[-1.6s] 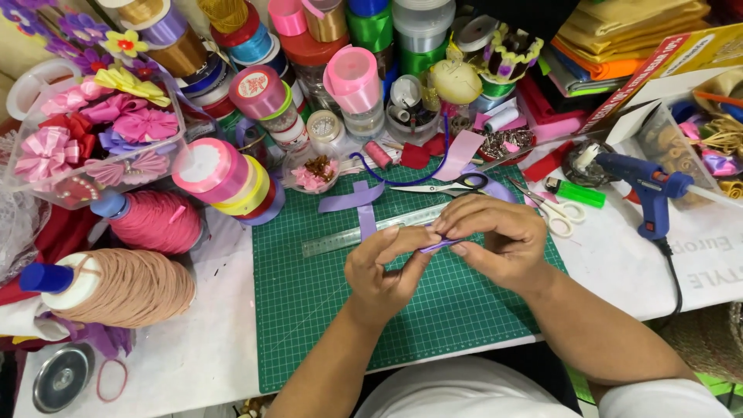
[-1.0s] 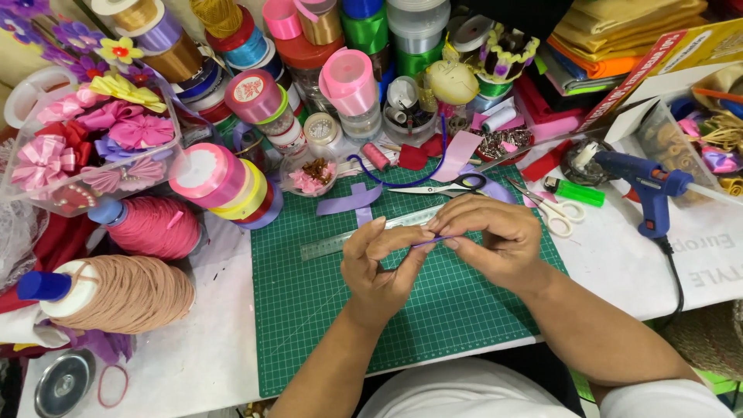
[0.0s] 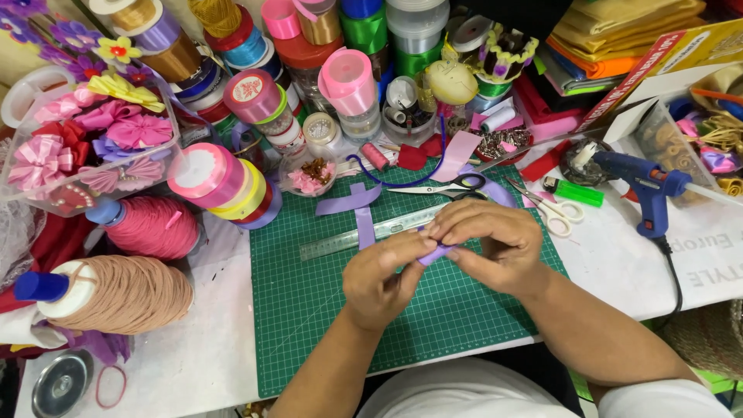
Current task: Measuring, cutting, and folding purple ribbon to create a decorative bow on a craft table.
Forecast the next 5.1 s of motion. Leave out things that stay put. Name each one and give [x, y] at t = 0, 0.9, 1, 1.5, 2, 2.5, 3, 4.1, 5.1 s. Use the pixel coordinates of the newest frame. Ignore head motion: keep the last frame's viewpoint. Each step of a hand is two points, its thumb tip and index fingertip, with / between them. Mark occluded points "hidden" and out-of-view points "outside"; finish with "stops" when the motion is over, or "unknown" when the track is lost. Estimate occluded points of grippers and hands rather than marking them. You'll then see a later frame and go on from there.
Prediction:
folded purple ribbon piece: [434, 251] [415, 221] [407, 216] [404, 212] [405, 212] [408, 208] stops
left hand: [437, 254]/[435, 246] [419, 222]/[357, 179] [405, 211]/[356, 175] [407, 205]/[364, 180] stops
right hand: [439, 252]/[443, 247] [425, 227]/[422, 201] [418, 227]/[415, 204] [402, 222]/[403, 212] [405, 216]/[407, 215] [409, 213]/[410, 211] [411, 210]/[412, 209] stops

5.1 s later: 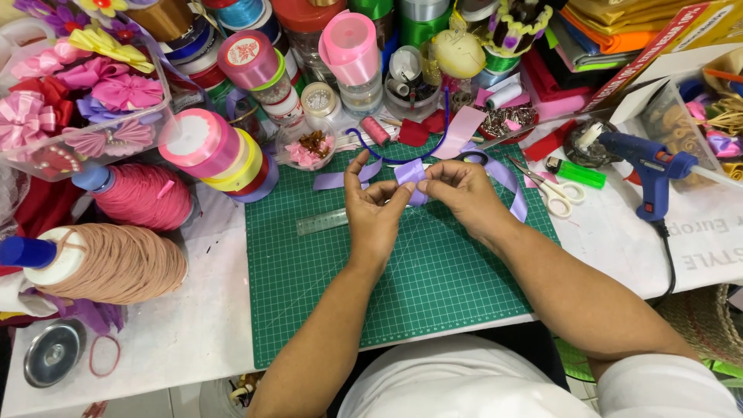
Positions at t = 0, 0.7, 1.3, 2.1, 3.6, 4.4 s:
folded purple ribbon piece: [411, 181] [410, 182] [409, 182] [410, 183] [419, 206] [417, 197]
left hand: [411, 187]/[366, 154] [414, 185]/[367, 151] [412, 186]/[370, 156] [411, 187]/[371, 155] [412, 204]/[378, 150] [412, 194]/[378, 154]
right hand: [415, 185]/[416, 182] [413, 187]/[413, 185] [414, 186]/[414, 182] [413, 184]/[413, 179] [423, 207]/[420, 209] [416, 199]/[415, 197]

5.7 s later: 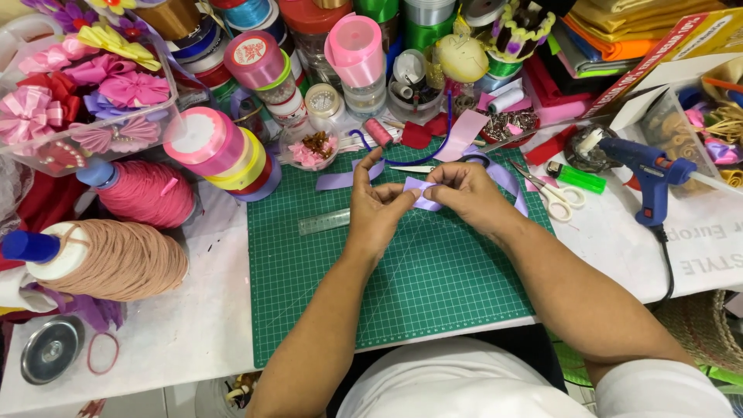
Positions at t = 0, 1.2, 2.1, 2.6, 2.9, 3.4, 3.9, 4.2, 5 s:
folded purple ribbon piece: [421, 194] [420, 194] [421, 196] [420, 196] [419, 197] [421, 197] [420, 203] [410, 191] [354, 167]
clear plastic ruler: [327, 221] [327, 221] [327, 221] [327, 221] [327, 221] [327, 221] [327, 221] [327, 221] [423, 216]
left hand: [416, 193]/[381, 152] [412, 193]/[373, 149] [411, 194]/[375, 151] [411, 194]/[376, 151] [410, 195]/[375, 151] [410, 195]/[373, 154] [411, 201]/[382, 153] [398, 191]/[363, 146] [338, 166]/[290, 129]
right hand: [422, 196]/[418, 194] [421, 195]/[417, 193] [421, 196]/[416, 196] [421, 195]/[416, 195] [422, 196]/[418, 195] [420, 195]/[416, 196] [425, 202]/[422, 202] [423, 182]/[418, 184] [419, 221]/[411, 218]

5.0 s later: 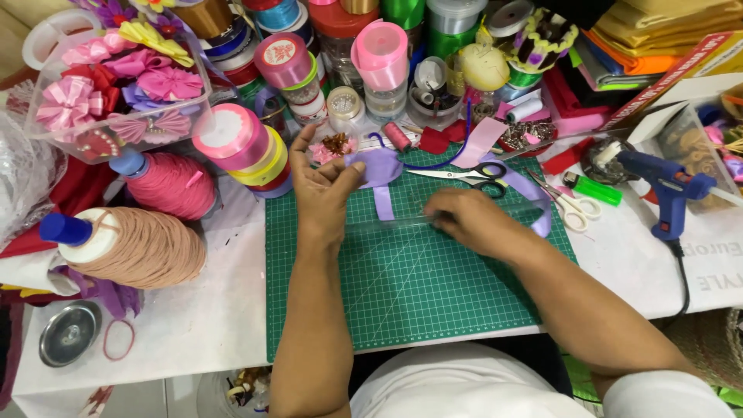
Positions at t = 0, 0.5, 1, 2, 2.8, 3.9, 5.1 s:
folded purple ribbon piece: [375, 167] [340, 160] [372, 180] [380, 191] [383, 198] [427, 203] [439, 204]
clear plastic ruler: [441, 218] [467, 180] [472, 190] [474, 193] [480, 195] [462, 196] [429, 185]
left hand: [360, 165]/[314, 128] [325, 163]/[281, 137] [359, 177]/[323, 133] [368, 190]/[347, 140] [371, 197]/[360, 143] [417, 204]/[392, 153] [428, 204]/[398, 159]
right hand: [434, 224]/[428, 221] [464, 202]/[457, 165] [463, 203]/[452, 176] [466, 205]/[453, 178] [469, 210]/[454, 183] [450, 182]/[441, 174] [437, 204]/[438, 204]

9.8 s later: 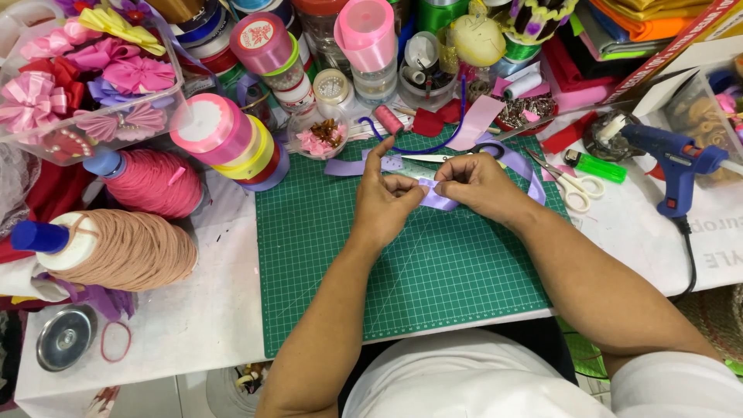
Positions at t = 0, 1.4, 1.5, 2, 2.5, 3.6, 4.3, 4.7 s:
folded purple ribbon piece: [437, 195] [427, 179] [426, 179] [423, 180] [388, 161] [374, 153] stops
clear plastic ruler: [420, 172] [420, 172] [420, 172] [420, 172] [453, 182] [449, 172] [454, 171] [455, 170]
left hand: [422, 189]/[392, 141] [424, 178]/[375, 141] [423, 178]/[374, 140] [417, 177]/[372, 140] [381, 158]/[329, 133] [367, 148]/[350, 127] [370, 149]/[359, 132] [372, 150]/[362, 133]
right hand: [436, 193]/[435, 193] [429, 175]/[429, 173] [429, 177]/[429, 175] [430, 181]/[429, 177] [452, 194]/[451, 175] [443, 176]/[442, 154] stops

